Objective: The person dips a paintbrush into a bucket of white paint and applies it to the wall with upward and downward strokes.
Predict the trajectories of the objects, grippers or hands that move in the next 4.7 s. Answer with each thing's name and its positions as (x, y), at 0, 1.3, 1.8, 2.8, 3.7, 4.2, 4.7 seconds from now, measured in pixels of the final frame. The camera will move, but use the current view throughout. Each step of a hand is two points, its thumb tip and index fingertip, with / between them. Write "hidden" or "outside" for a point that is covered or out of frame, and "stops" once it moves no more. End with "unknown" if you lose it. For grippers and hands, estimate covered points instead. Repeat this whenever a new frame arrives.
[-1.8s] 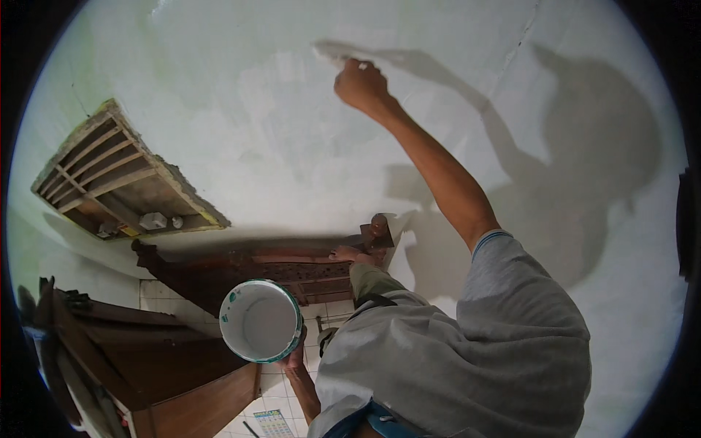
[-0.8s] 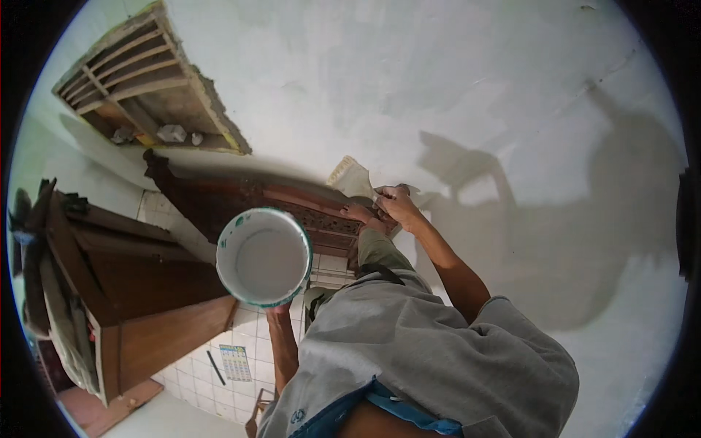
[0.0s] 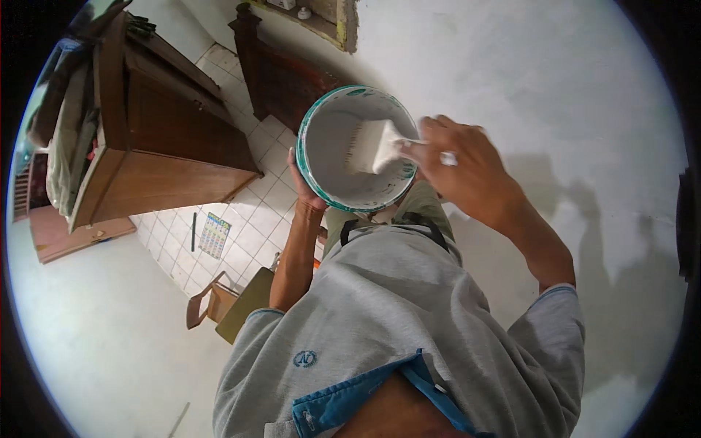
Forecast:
white paint bucket with teal rim: (358, 149) (365, 132) (346, 137) hidden hidden hidden hidden
wide white paintbrush: (381, 147) (424, 111) hidden hidden hidden hidden hidden
left hand: (289, 151)/(324, 139) (311, 132)/(345, 120) (296, 154)/(334, 137) unknown
right hand: (422, 157)/(414, 141) (465, 147)/(452, 136) unknown

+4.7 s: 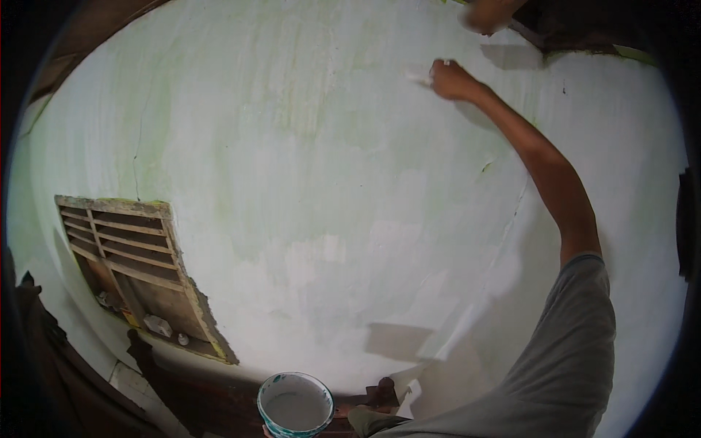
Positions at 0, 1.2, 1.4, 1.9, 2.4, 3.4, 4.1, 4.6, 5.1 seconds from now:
white paint bucket with teal rim: hidden (306, 419) (294, 429) (292, 433) (294, 430) (292, 433) (294, 429) (288, 428) hidden
wide white paintbrush: (423, 77) (390, 158) (384, 172) (397, 244) (423, 235) (285, 431) (301, 417) (349, 379) (445, 176)
right hand: (428, 77)/(437, 67) (417, 78)/(421, 69) (388, 197)/(387, 187) (408, 253)/(408, 247) (429, 257)/(433, 245) (309, 430)/(302, 426) (337, 411)/(329, 410) (389, 390)/(374, 381) (450, 204)/(454, 190)

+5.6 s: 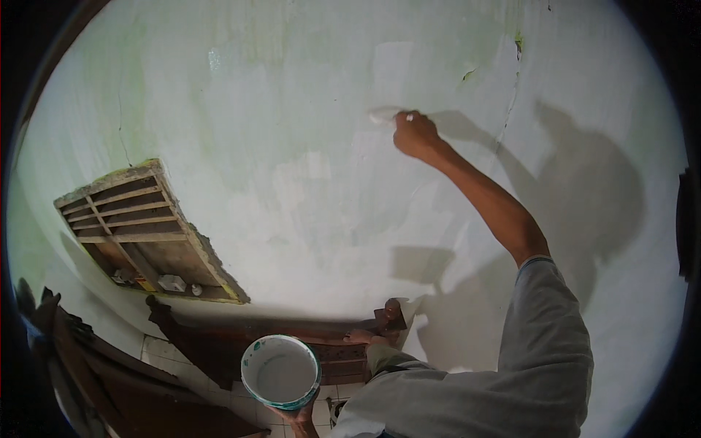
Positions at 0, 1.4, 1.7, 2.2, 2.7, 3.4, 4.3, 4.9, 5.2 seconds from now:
wide white paintbrush: (387, 116) (419, 132) (439, 34) (417, 62) (366, 158) (421, 128) (405, 192) (441, 106) (387, 236)
right hand: (404, 124)/(401, 113) (430, 134)/(435, 127) (444, 46)/(450, 38) (430, 79)/(433, 67) (383, 162)/(380, 152) (431, 147)/(430, 135) (418, 192)/(416, 182) (447, 132)/(452, 124) (412, 242)/(409, 232)

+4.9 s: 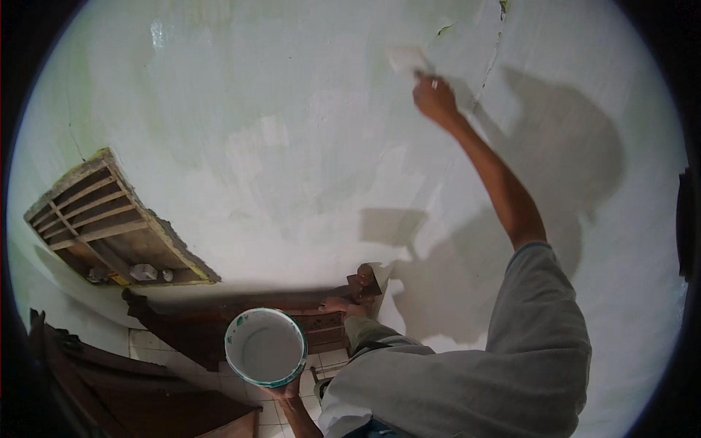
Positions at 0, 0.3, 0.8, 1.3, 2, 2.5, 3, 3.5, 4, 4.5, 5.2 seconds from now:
white paint bucket with teal rim: (266, 347) (269, 348) (276, 343) (280, 347) (277, 336) (270, 338) (268, 342) (271, 341) (269, 341) hidden hidden
wide white paintbrush: (411, 62) (353, 204) (277, 341) (264, 352) (279, 317) (351, 165) (413, 54) (395, 71) (391, 99) (419, 47) outside
right hand: (417, 90)/(423, 81) (381, 209)/(377, 198) (306, 324)/(294, 321) (280, 338)/(276, 337) (319, 307)/(311, 309) (388, 195)/(378, 184) (423, 88)/(426, 78) (411, 72)/(414, 67) (406, 106)/(411, 96) (427, 72)/(434, 64) (441, 18)/(445, 6)

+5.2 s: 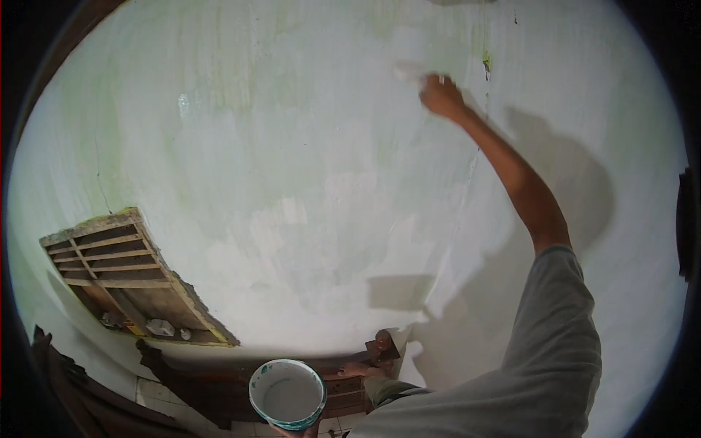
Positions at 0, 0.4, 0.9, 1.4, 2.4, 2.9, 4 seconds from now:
wide white paintbrush: (413, 74) (424, 11) (416, 27) (396, 57) (408, 101) (391, 95) (406, 179)
right hand: (427, 92)/(431, 79) (432, 27)/(439, 15) (428, 39)/(431, 27) (409, 57)/(411, 47) (427, 122)/(432, 109) (414, 92)/(416, 90) (414, 203)/(415, 192)

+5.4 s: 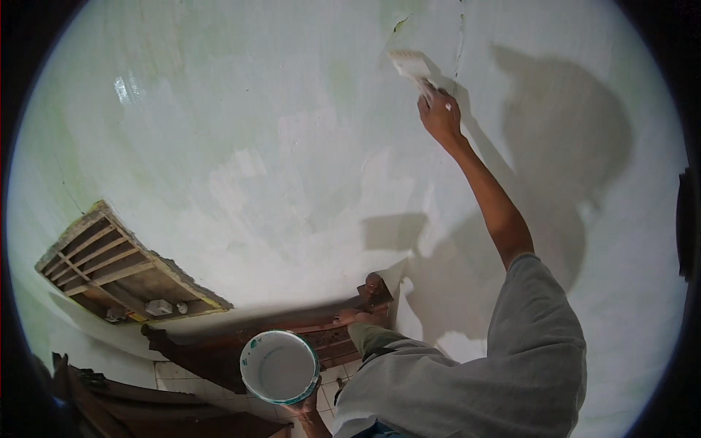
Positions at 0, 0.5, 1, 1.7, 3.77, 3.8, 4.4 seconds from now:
white paint bucket with teal rim: (279, 368) (283, 368) (279, 376) (277, 381) (303, 394) (303, 393) (297, 403)
wide white paintbrush: (414, 69) (412, 56) (394, 181) (423, 169) (301, 334) (300, 335) (298, 347)
left hand: (269, 387)/(286, 365) (271, 386)/(286, 364) (272, 392)/(287, 372) (276, 392)/(288, 376) (308, 412)/(306, 399) (309, 413)/(305, 399) (300, 430)/(293, 409)
right hand: (420, 101)/(425, 86) (418, 86)/(423, 74) (401, 188)/(406, 177) (430, 175)/(435, 166) (323, 333)/(320, 328) (324, 335)/(320, 329) (316, 347)/(315, 338)

